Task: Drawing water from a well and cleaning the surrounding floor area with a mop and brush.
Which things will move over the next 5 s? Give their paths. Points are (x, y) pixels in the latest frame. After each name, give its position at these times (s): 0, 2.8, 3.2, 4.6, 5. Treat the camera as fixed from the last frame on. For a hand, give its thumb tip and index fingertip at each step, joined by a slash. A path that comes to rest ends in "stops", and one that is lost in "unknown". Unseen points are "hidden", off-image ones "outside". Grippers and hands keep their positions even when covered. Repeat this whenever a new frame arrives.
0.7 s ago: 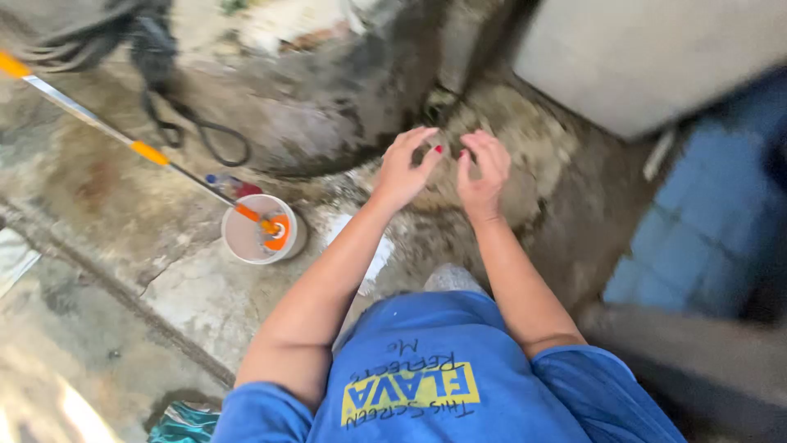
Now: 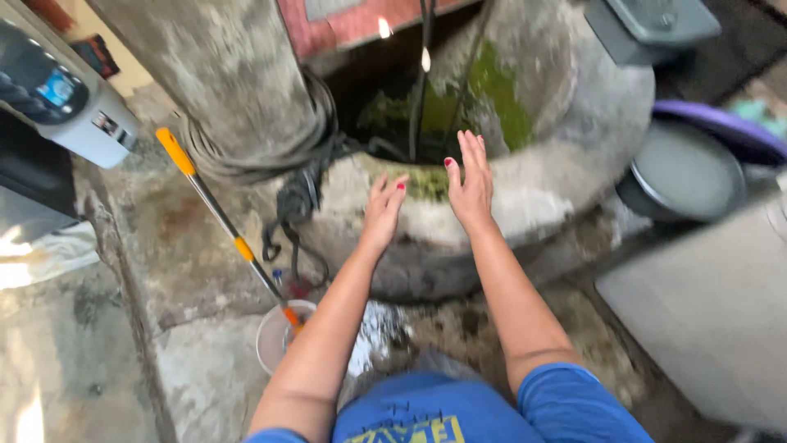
black rubber well rope: (421, 86) outside (439, 27) outside outside
left hand: (401, 194)/(403, 182) (389, 22)/(379, 14) outside (356, 52)/(351, 48) outside
right hand: (452, 164)/(461, 136) outside (402, 170)/(401, 165) unknown

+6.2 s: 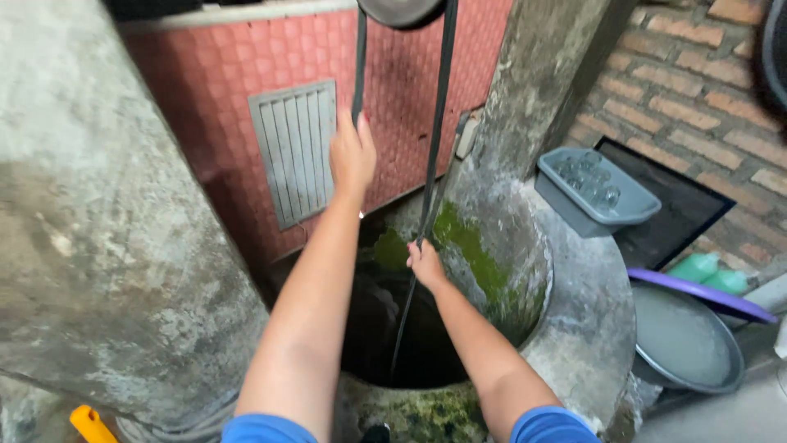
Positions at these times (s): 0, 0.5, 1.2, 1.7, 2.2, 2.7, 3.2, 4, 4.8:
green plastic bucket: hidden hidden hidden (427, 369) (450, 331) (451, 282) (420, 258) outside outside
black rubber well rope: (433, 154) (394, 245) (398, 178) (387, 206) (403, 236) (373, 227) (313, 238) (598, 415) outside
left hand: (364, 118)/(353, 109) (396, 319)/(387, 320) (382, 153)/(402, 164) (401, 284)/(391, 273) (386, 207)/(406, 216) (391, 260)/(382, 253) (361, 328)/(337, 328) outside outside
right hand: (411, 243)/(412, 248) (384, 123)/(413, 91) (399, 261)/(403, 256) (404, 237)/(395, 229) (393, 284)/(401, 280) (427, 321)/(449, 300) (414, 227)/(412, 224) outside outside

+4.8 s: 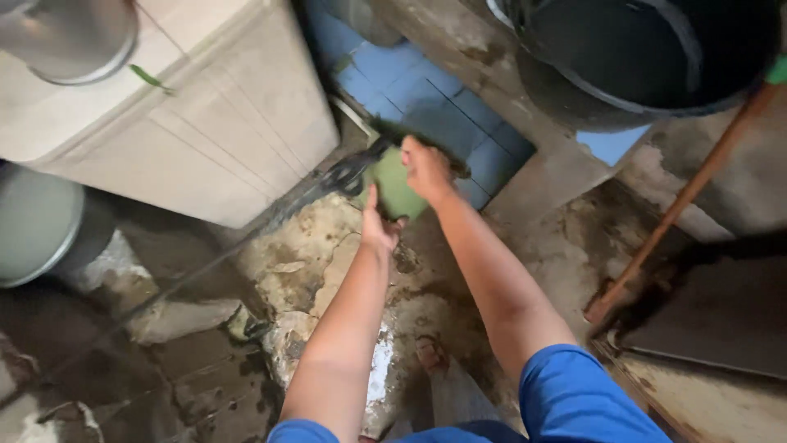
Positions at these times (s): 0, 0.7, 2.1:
green plastic bucket: (400, 182) (344, 249) outside
black rubber well rope: (314, 191) (313, 328) outside
left hand: (378, 185)/(383, 187) (329, 285)/(343, 276) outside
right hand: (408, 161)/(407, 155) (350, 287)/(343, 284) outside

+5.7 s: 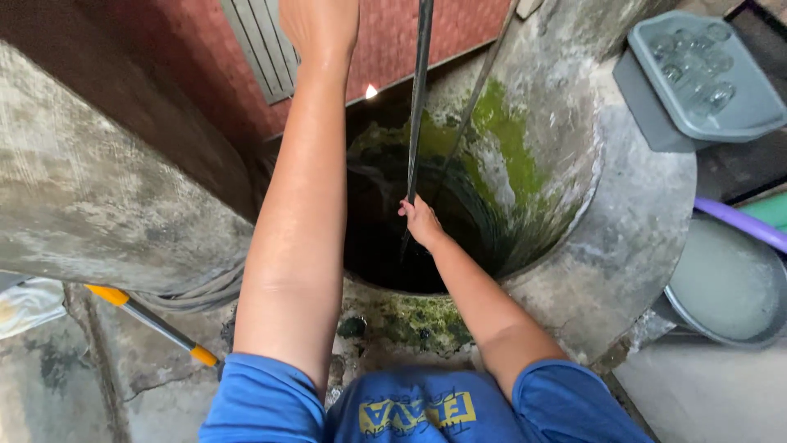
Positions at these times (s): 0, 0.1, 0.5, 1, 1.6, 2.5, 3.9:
green plastic bucket: hidden hidden hidden hidden hidden (437, 268) (425, 181)
black rubber well rope: (417, 123) (416, 117) (425, 81) (397, 153) (405, 149) (425, 99) (343, 91)
right hand: (405, 201)/(404, 202) (404, 199)/(404, 200) (409, 124)/(408, 129) outside (390, 203)/(401, 196) (414, 138)/(423, 132) (398, 127)/(421, 146)

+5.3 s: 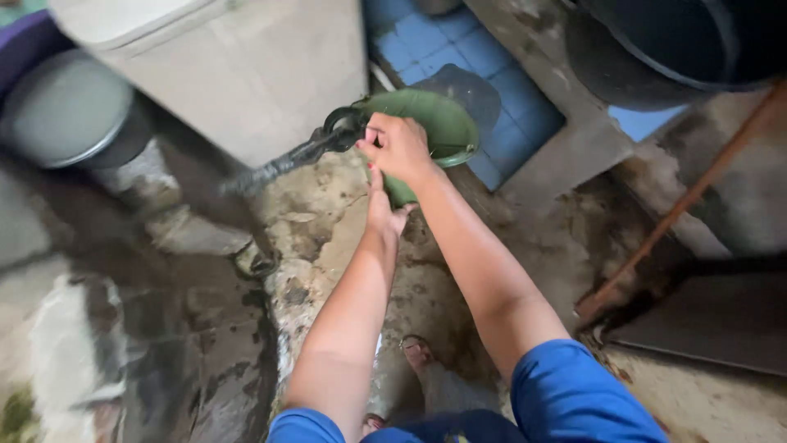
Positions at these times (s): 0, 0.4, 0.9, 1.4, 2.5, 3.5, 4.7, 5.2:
green plastic bucket: (421, 138) (419, 175) (405, 298) (367, 274) (384, 260) (276, 305) outside hidden
black rubber well rope: (301, 154) (345, 250) (219, 376) (178, 373) (266, 380) (223, 358) outside outside
left hand: (368, 168)/(380, 167) (396, 216)/(402, 209) (389, 327)/(385, 328) (327, 282)/(343, 279) (237, 438)/(242, 429) outside outside outside
right hand: (361, 147)/(376, 143) (390, 210)/(406, 206) (409, 360)/(399, 312) (356, 263)/(349, 245) (358, 283)/(356, 275) (288, 341)/(268, 327) outside unknown

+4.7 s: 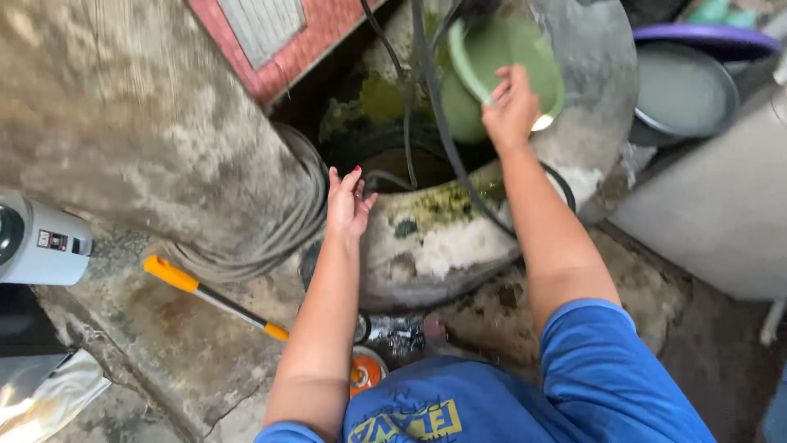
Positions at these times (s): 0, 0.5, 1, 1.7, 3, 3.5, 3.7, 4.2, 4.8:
green plastic bucket: (504, 76) hidden hidden hidden hidden hidden hidden hidden (405, 145)
black rubber well rope: (443, 141) (430, 124) (419, 110) (375, 15) (428, 36) (353, 40) (385, 112) outside (348, 18)
left hand: (358, 171)/(331, 168) (329, 122)/(301, 129) (340, 117)/(300, 123) (338, 47)/(296, 35) unknown

